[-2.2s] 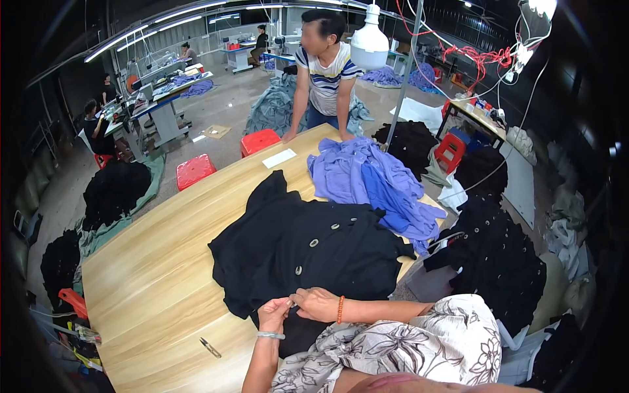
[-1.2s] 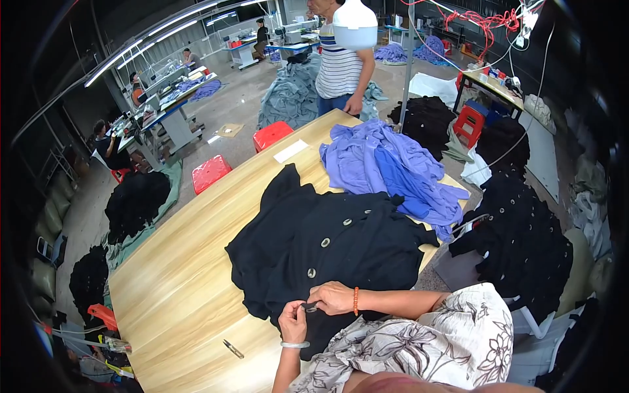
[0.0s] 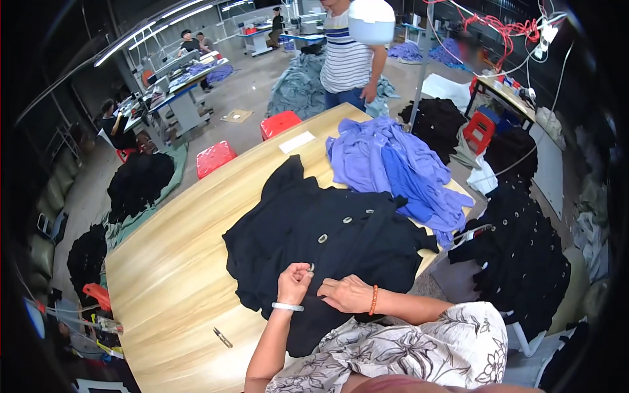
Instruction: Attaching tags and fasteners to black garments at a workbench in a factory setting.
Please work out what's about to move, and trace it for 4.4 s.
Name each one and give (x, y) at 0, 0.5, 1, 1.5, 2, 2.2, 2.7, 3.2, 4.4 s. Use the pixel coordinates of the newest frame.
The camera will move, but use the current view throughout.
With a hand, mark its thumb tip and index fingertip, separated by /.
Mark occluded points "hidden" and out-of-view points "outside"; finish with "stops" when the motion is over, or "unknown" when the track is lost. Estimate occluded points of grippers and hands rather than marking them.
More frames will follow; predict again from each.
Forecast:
black buttoned garment: (322, 255) (324, 262) (324, 261) (323, 262) (324, 265) (326, 269) (317, 271) (313, 266) (338, 261)
left hand: (310, 273)/(306, 265) (320, 281)/(319, 277) (323, 291)/(321, 279) (317, 288)/(320, 280) (317, 290)/(319, 286) (319, 294)/(312, 291) (340, 256)/(340, 253) (350, 255)/(348, 255) (333, 272)/(327, 268)
right hand: (327, 300)/(324, 295) (329, 294)/(324, 286) (330, 287)/(324, 275) (338, 281)/(326, 276) (336, 283)/(329, 281) (345, 284)/(343, 276) (358, 265)/(353, 261) (359, 263)/(349, 247) (370, 262)/(372, 257)

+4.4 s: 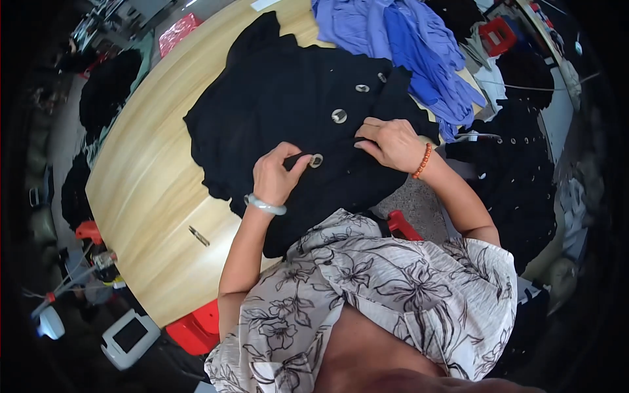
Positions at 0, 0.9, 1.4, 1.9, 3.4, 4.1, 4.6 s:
black buttoned garment: (316, 142) (305, 127) (302, 139) (325, 126) (316, 125) (300, 140) (303, 140)
left hand: (310, 156)/(301, 152) (352, 121)/(351, 117) (350, 137)/(350, 123) (339, 135)/(346, 130) (376, 111)/(375, 109) (377, 123)/(376, 116) (374, 124)/(373, 119)
right hand: (359, 148)/(361, 140) (361, 138)/(357, 116) (363, 136)/(356, 120) (369, 137)/(359, 129) (392, 123)/(385, 101) (392, 122)/(383, 112) (395, 125)/(389, 120)

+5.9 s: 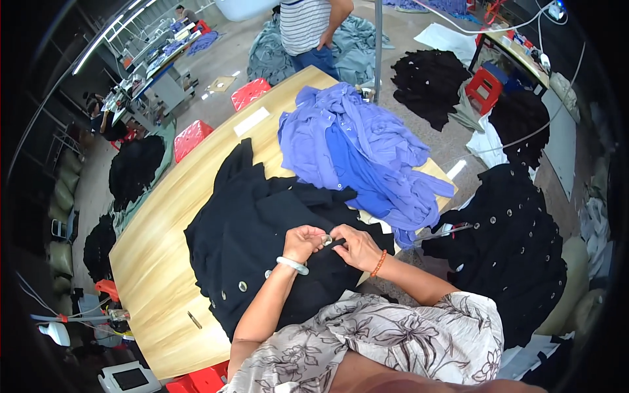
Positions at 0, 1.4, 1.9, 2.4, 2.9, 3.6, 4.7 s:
black buttoned garment: (285, 255) (281, 259) (286, 264) (288, 258) (277, 270) (287, 291) (507, 264)
left hand: (325, 236)/(324, 234) (332, 246)/(325, 243) (336, 248)/(331, 243) (268, 306)/(241, 286) (244, 310)/(229, 289) (300, 349)/(299, 362) (331, 313)/(333, 297)
right hand: (336, 248)/(336, 237) (333, 222)/(328, 217) (265, 72)/(278, 49) (265, 183)/(254, 169) (259, 291)/(249, 279) (291, 300)/(293, 271) (447, 234)/(450, 223)

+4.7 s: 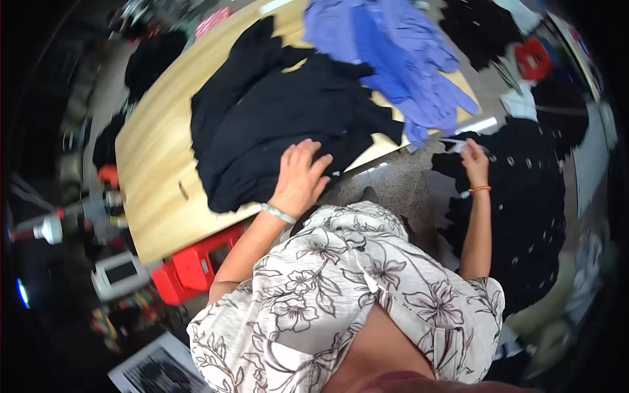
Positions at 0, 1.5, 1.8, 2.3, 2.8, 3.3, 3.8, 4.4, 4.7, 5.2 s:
black buttoned garment: (290, 128) (206, 138) (196, 137) (185, 142) (250, 139) (263, 130) (257, 130) (259, 124) (265, 127) (235, 141)
left hand: (322, 179)/(328, 156) (158, 139)/(155, 133) (150, 130)/(150, 125) (159, 211)/(158, 207) (212, 180)/(210, 176) (219, 134)/(218, 125) (217, 175)/(215, 163) (227, 185)/(221, 181) (226, 176)/(223, 172) (228, 186)/(224, 183)
right hand: (463, 147)/(468, 139) (282, 110)/(277, 92) (258, 109)/(253, 88) (288, 124)/(290, 105) (363, 100)/(367, 91) (352, 93)/(341, 82) (371, 97)/(368, 93) (353, 97)/(358, 92) (301, 95)/(297, 88) (232, 181)/(234, 175)

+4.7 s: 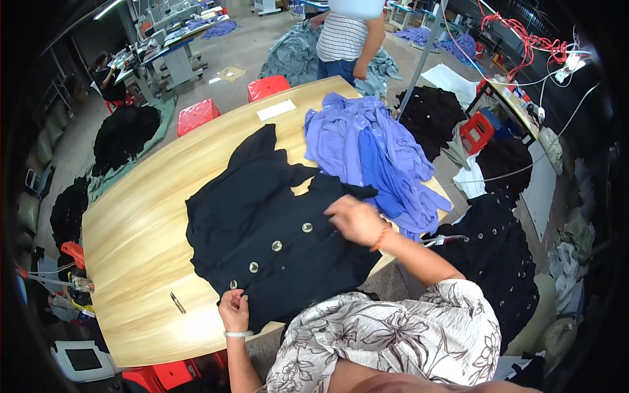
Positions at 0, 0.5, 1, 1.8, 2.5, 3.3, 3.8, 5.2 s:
black buttoned garment: (293, 251) (279, 262) (286, 255) (287, 251) (286, 249) (281, 264) (296, 247) (300, 248)
left hand: (244, 296)/(242, 292) (252, 307)/(249, 305) (250, 300)/(247, 298) (251, 287)/(250, 287) (254, 299)/(254, 291) (242, 299)/(240, 294) (271, 277)/(266, 274) (272, 287)/(273, 283)
right hand: (337, 223)/(332, 216) (262, 303)/(262, 297) (262, 303)/(262, 293) (262, 300)/(259, 291) (265, 298)/(258, 288) (286, 284)/(284, 281) (283, 287)/(280, 283) (290, 289)/(283, 284)

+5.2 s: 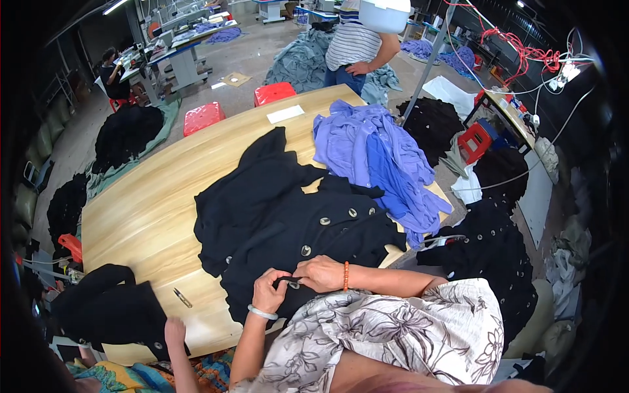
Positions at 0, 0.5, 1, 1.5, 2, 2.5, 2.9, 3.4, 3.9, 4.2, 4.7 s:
black buttoned garment: (314, 241) (309, 242) (310, 236) (287, 262) (284, 267) (306, 250) (318, 252) (304, 258) (302, 256) (306, 254) (324, 247)
left hand: (286, 280)/(286, 276) (301, 262)/(300, 250) (306, 256)/(303, 248) (320, 252)/(320, 251) (321, 264)/(318, 255) (306, 265)/(309, 259) (311, 268)/(301, 266) (334, 241)/(331, 232) (340, 242)/(339, 241) (340, 257)/(338, 246) (332, 258)/(337, 254)
right hand: (304, 281)/(297, 276) (323, 264)/(322, 262) (325, 264)/(324, 261) (330, 264)/(324, 260) (328, 262)/(320, 251) (327, 260)/(317, 258) (338, 262)/(340, 255) (352, 246)/(350, 241) (350, 251)/(344, 236) (352, 253)/(345, 242) (351, 256)/(345, 255)

